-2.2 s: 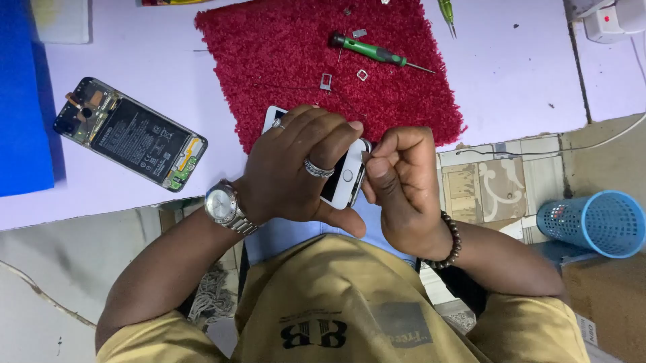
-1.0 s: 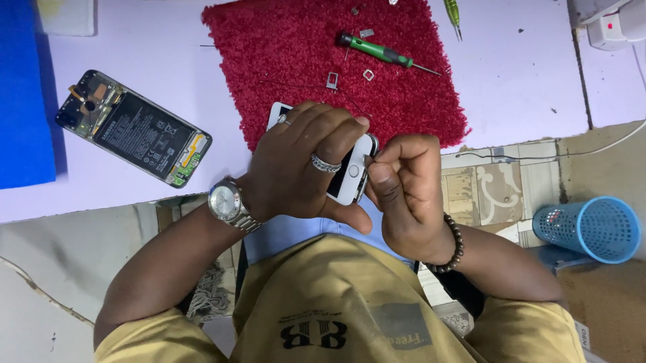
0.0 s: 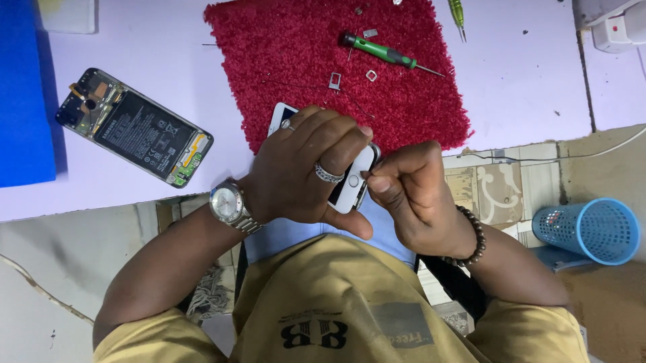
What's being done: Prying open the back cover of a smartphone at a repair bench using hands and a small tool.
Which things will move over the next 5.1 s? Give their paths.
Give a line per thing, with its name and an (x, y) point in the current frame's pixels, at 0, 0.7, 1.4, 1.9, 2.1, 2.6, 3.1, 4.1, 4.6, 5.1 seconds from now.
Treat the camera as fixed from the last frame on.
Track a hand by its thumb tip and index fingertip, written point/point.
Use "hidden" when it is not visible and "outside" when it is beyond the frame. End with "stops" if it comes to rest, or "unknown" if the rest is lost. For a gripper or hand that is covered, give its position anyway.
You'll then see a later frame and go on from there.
white smartphone: (316, 155) (315, 151) (315, 150) (315, 152) (315, 151) (316, 151) (323, 129) (329, 141) stops
small thin metal pry blade: (365, 175) (354, 195) (367, 164) (365, 171) (363, 173) (361, 181) (399, 128) (390, 121) stops
left hand: (364, 240)/(365, 137) (362, 236)/(363, 130) (366, 234)/(363, 125) (367, 236)/(363, 128) (365, 237)/(364, 130) (364, 238)/(364, 131) (388, 210)/(370, 93) (384, 220)/(375, 117) stops
right hand: (379, 182)/(388, 173) (366, 196)/(359, 193) (379, 175)/(388, 168) (371, 175)/(387, 200) (375, 180)/(379, 174) (370, 183)/(359, 184) (408, 132)/(416, 127) (408, 131)/(397, 114) (409, 132)/(389, 118) (406, 129)/(387, 115)

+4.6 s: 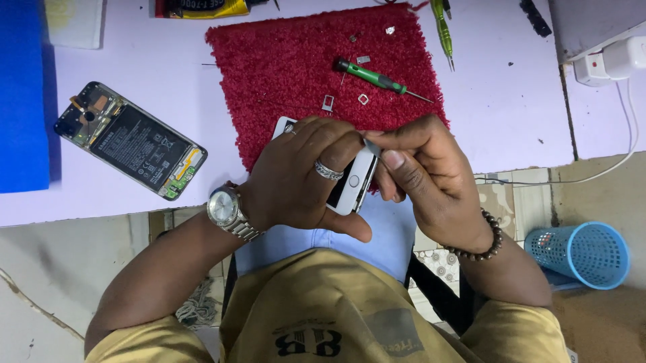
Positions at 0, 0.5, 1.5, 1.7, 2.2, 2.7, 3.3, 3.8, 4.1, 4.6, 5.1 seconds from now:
right hand: (393, 158)/(375, 143) (390, 155)/(373, 140) (389, 158)/(372, 149) (387, 159)/(371, 150) (385, 163)/(374, 152) (386, 167)/(380, 157) (387, 164)/(384, 161) (391, 160)/(379, 153) (391, 161)/(381, 157) (391, 162)/(379, 156) (389, 163)/(375, 155)

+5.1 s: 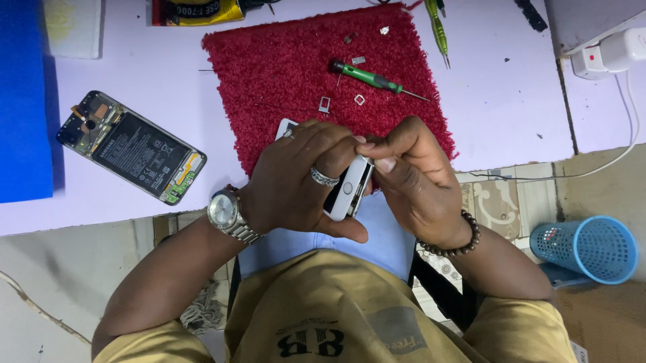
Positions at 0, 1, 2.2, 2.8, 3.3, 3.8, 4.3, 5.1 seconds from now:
left hand: (363, 245)/(359, 145) (357, 244)/(357, 150) (352, 242)/(359, 148) (359, 242)/(362, 152) (353, 248)/(358, 152) (351, 241)/(358, 147) (353, 242)/(361, 150) (362, 249)/(366, 158)
right hand: (384, 162)/(370, 155) (387, 158)/(372, 151) (380, 169)/(368, 160) (379, 167)/(364, 160) (384, 166)/(365, 160) (390, 169)/(376, 163) (383, 171)/(371, 184) (383, 172)/(379, 189)

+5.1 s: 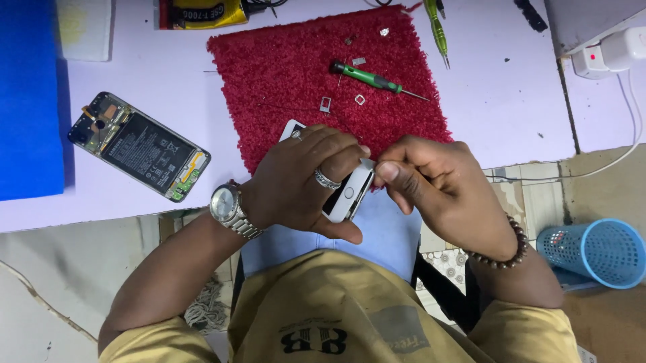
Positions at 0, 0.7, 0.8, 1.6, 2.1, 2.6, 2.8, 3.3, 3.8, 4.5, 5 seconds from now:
small thin metal pry blade: (369, 164) (380, 171) (379, 170) (369, 164) (366, 163) (363, 161) (360, 161) (367, 174) (356, 173) (369, 164) (357, 190)
left hand: (362, 244)/(365, 155) (359, 240)/(364, 151) (355, 241)/(359, 150) (352, 238)/(356, 148) (351, 238)/(357, 148) (357, 242)/(357, 158) (350, 241)/(355, 154) (341, 236)/(358, 148) (352, 238)/(362, 152) (345, 233)/(360, 146) (346, 235)/(361, 148)
right hand: (381, 167)/(377, 185) (397, 184)/(376, 161) (396, 184)/(369, 155) (387, 172)/(365, 157) (385, 170)/(361, 155) (383, 170)/(361, 154) (381, 172)/(358, 155) (383, 188)/(366, 165) (378, 183)/(356, 169) (387, 178)/(382, 161) (367, 196)/(368, 188)

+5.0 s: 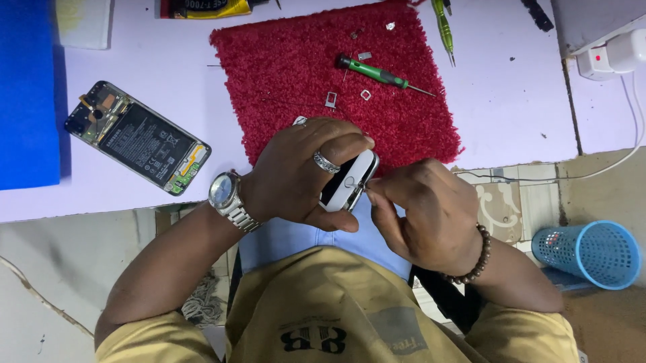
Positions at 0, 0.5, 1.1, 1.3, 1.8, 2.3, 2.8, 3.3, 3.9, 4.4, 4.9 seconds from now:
small thin metal pry blade: (362, 187) (367, 189) (376, 177) (369, 187) (372, 187) (365, 195) (359, 203) (362, 197) (367, 192) (373, 187) (377, 181)
right hand: (372, 193)/(374, 185) (374, 196)/(366, 204) (385, 180)/(387, 178) (379, 194)/(377, 192) (381, 194)/(379, 193) (375, 205)/(370, 213) (368, 210)/(363, 208) (370, 212)/(369, 216) (376, 200)/(384, 219) (384, 193)/(382, 199) (384, 189)/(387, 190)

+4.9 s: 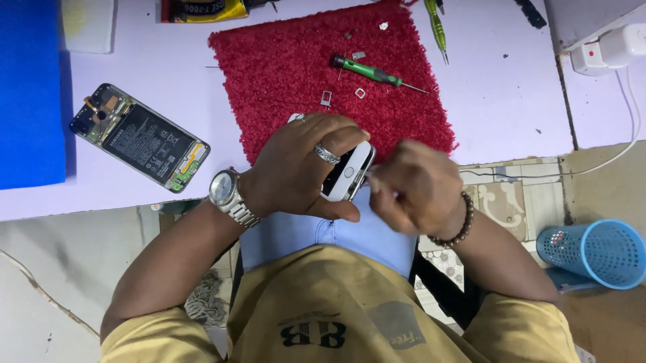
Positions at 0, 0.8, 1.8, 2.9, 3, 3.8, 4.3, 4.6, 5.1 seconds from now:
white smartphone: (321, 154) (323, 153) (324, 152) (298, 143) (301, 144) (324, 172) (311, 157) (309, 151) (314, 143)
small thin metal pry blade: (367, 174) (373, 158) hidden (335, 210) (328, 214) (407, 141) (402, 170) (395, 158) (392, 139)
left hand: (355, 221)/(363, 136) (354, 220)/(363, 134) (353, 221)/(362, 135) (246, 166)/(333, 115) (252, 169)/(336, 115) (384, 252)/(368, 146) (391, 225)/(359, 125) (389, 201)/(351, 113) (382, 195)/(353, 105)
right hand: (374, 181)/(378, 183) (382, 165)/(386, 163) (373, 180)/(390, 202) (352, 211)/(351, 209) (343, 204)/(340, 210) (428, 164)/(402, 163) (365, 177)/(384, 178) (358, 160)/(373, 167) (362, 141)/(368, 151)

